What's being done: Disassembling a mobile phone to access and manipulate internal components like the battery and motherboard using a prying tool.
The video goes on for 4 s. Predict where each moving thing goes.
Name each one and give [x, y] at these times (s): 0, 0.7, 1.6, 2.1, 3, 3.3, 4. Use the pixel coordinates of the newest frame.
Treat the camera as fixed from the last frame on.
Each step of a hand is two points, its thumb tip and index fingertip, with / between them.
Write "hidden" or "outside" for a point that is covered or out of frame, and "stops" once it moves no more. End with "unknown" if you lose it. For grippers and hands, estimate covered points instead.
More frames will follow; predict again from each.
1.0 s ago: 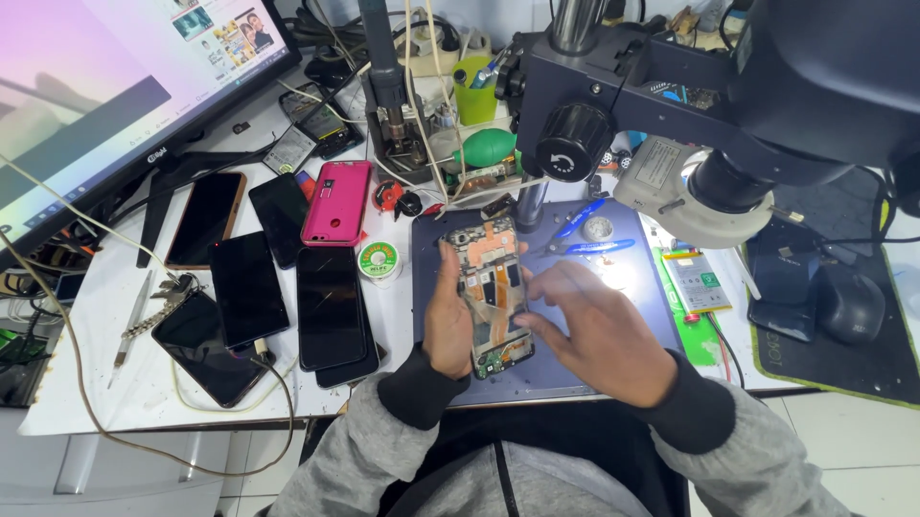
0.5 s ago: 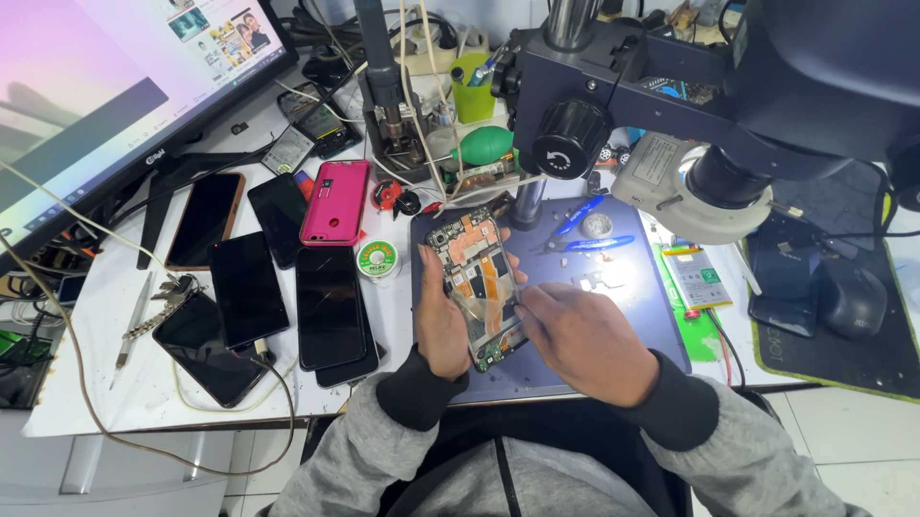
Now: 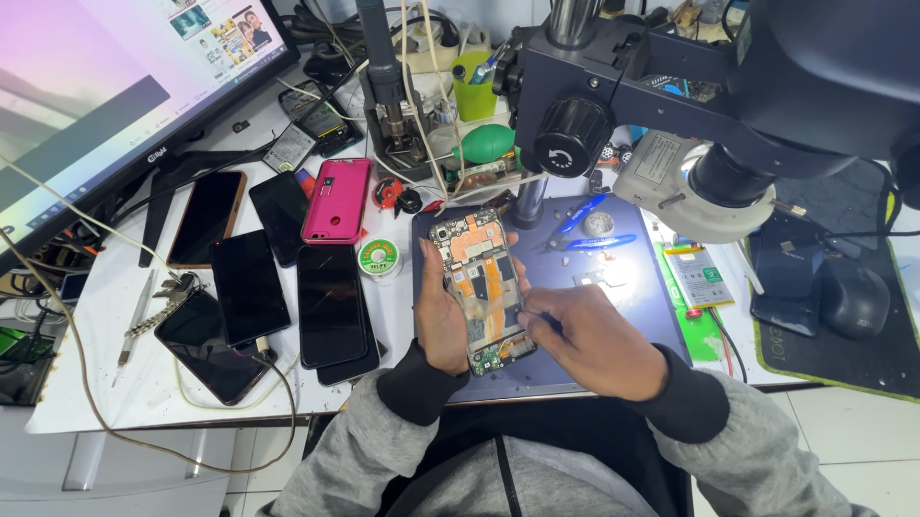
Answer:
opened phone with exposed internals: [482, 292] [478, 277] [512, 306] [503, 299] [479, 293] stops
left hand: [421, 245]/[511, 233] [450, 259]/[504, 232] [508, 337]/[507, 291] [508, 321]/[486, 323] [466, 300]/[508, 244] [470, 289]/[505, 239] [483, 293]/[507, 248]
right hand: [532, 314]/[521, 327] [466, 397]/[468, 370] [535, 290]/[524, 288] [531, 312]/[513, 312] [502, 331]/[522, 324] [490, 351]/[483, 340] [483, 355]/[482, 348]

